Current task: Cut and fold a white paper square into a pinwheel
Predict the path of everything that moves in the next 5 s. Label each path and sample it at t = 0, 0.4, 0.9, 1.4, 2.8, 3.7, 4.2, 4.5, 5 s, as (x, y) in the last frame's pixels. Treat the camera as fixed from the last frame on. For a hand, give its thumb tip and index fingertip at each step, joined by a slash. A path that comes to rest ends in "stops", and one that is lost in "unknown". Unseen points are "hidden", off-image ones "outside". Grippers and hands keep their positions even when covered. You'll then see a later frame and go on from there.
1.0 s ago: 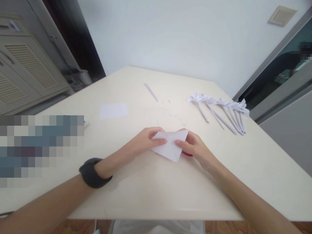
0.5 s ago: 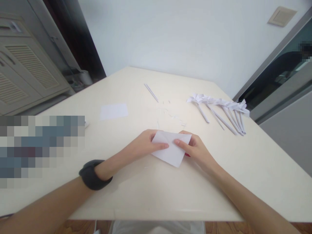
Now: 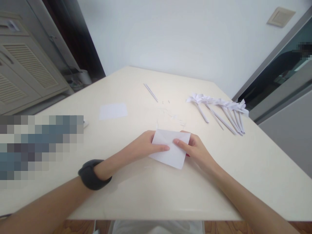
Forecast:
white paper square: (171, 148) (170, 148) (170, 146) (171, 141) (174, 138) (164, 136) (166, 137) (167, 140) (169, 143)
left hand: (171, 147)/(173, 142) (172, 144)/(172, 142) (173, 146)/(173, 141) (171, 137)/(173, 140) (169, 140)/(174, 141) (164, 126)/(177, 128) (168, 145)/(176, 136) (169, 148)/(178, 139) (170, 150)/(179, 142)
right hand: (175, 140)/(176, 145) (175, 141)/(176, 145) (177, 138)/(171, 139) (182, 133)/(175, 136) (181, 135)/(178, 135) (171, 148)/(163, 135) (175, 142)/(171, 129) (175, 142)/(172, 135) (173, 144)/(171, 142)

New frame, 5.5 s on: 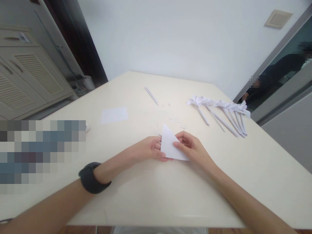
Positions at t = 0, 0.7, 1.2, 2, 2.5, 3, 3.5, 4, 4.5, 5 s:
white paper square: (170, 146) (171, 143) (168, 135) (167, 132) (170, 138) (171, 137) (170, 143) (169, 137) (169, 135) (170, 134)
left hand: (169, 156)/(177, 146) (169, 151)/(175, 139) (167, 143)/(171, 132) (165, 138)/(169, 129) (166, 136)/(169, 137) (164, 132)/(163, 132) (166, 140)/(170, 143) (167, 139)/(171, 132) (167, 138)/(168, 129) (160, 126)/(167, 125)
right hand: (175, 143)/(175, 143) (177, 140)/(181, 148) (180, 137)/(180, 144) (180, 137)/(178, 140) (177, 141)/(176, 144) (179, 139)/(179, 143) (174, 145)/(175, 148) (178, 141)/(178, 143) (179, 140)/(177, 140) (181, 138)/(179, 139)

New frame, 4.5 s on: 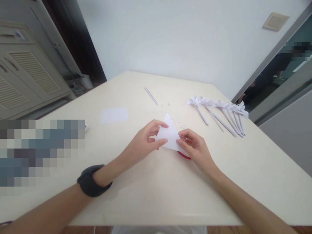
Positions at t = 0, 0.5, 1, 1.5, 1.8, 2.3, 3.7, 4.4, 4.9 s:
white paper square: (170, 135) (171, 134) (170, 135) (169, 139) (167, 146) (161, 137) (168, 138) (163, 139) (168, 144)
left hand: (167, 138)/(168, 130) (161, 126)/(167, 125) (164, 130)/(170, 123) (168, 134)/(171, 120) (168, 137)/(170, 127) (161, 130)/(163, 125) (167, 139)/(170, 131) (166, 136)/(171, 129) (169, 147)/(174, 135)
right hand: (179, 140)/(178, 140) (181, 138)/(179, 139) (180, 138)/(177, 140) (179, 140)/(174, 144) (177, 141)/(171, 146) (177, 144)/(177, 146) (176, 146)/(170, 134) (171, 153)/(165, 135) (174, 144)/(175, 143)

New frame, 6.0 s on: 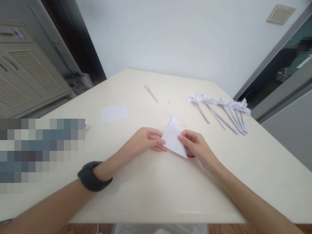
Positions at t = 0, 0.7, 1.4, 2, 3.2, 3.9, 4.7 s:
white paper square: (173, 138) (174, 134) (173, 129) (169, 122) (179, 153) (177, 138) (179, 141)
left hand: (168, 142)/(166, 141) (167, 138)/(164, 141) (164, 133)/(163, 136) (162, 129)/(160, 132) (170, 151)/(167, 154) (169, 141)/(165, 144) (171, 148)/(173, 145)
right hand: (180, 136)/(180, 143) (182, 135)/(184, 141) (183, 134)/(187, 142) (182, 134)/(183, 140) (187, 132)/(190, 139) (186, 132)/(186, 139) (184, 133)/(186, 141)

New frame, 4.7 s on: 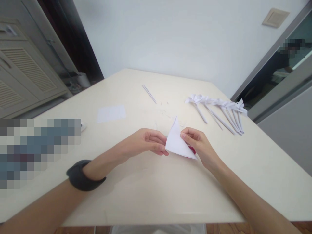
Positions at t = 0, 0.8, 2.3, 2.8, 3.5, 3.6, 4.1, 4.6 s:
white paper square: (177, 141) (172, 148) (169, 137) (171, 138) (171, 142) stops
left hand: (169, 149)/(172, 145) (166, 157)/(177, 140) (167, 134)/(170, 132) (170, 140)/(172, 133) (170, 141)/(172, 133) (169, 139)/(172, 134) (166, 136)/(171, 135) (166, 135)/(170, 137)
right hand: (182, 134)/(184, 141) (178, 139)/(178, 145) (180, 136)/(176, 136) (184, 133)/(181, 138) (182, 134)/(179, 141) (182, 134)/(178, 141) stops

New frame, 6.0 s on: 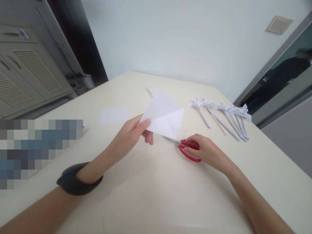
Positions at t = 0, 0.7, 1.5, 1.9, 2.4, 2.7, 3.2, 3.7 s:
white paper square: (162, 116) (151, 104) (162, 117) stops
red-handled scissors: (183, 146) (195, 156) (187, 155) (187, 157) (187, 156) (187, 155) (187, 157) (186, 158)
left hand: (151, 121)/(152, 133) (138, 111)/(136, 124) (149, 122)/(146, 137) (151, 123)/(147, 139) (151, 125)/(148, 141) (150, 125)/(145, 143) stops
right hand: (185, 147)/(186, 147) (193, 156)/(192, 160) (186, 150)/(177, 163) (188, 153)/(175, 163) (189, 152)/(174, 162) (187, 149)/(173, 161) (185, 151)/(172, 164) (185, 152)/(177, 170)

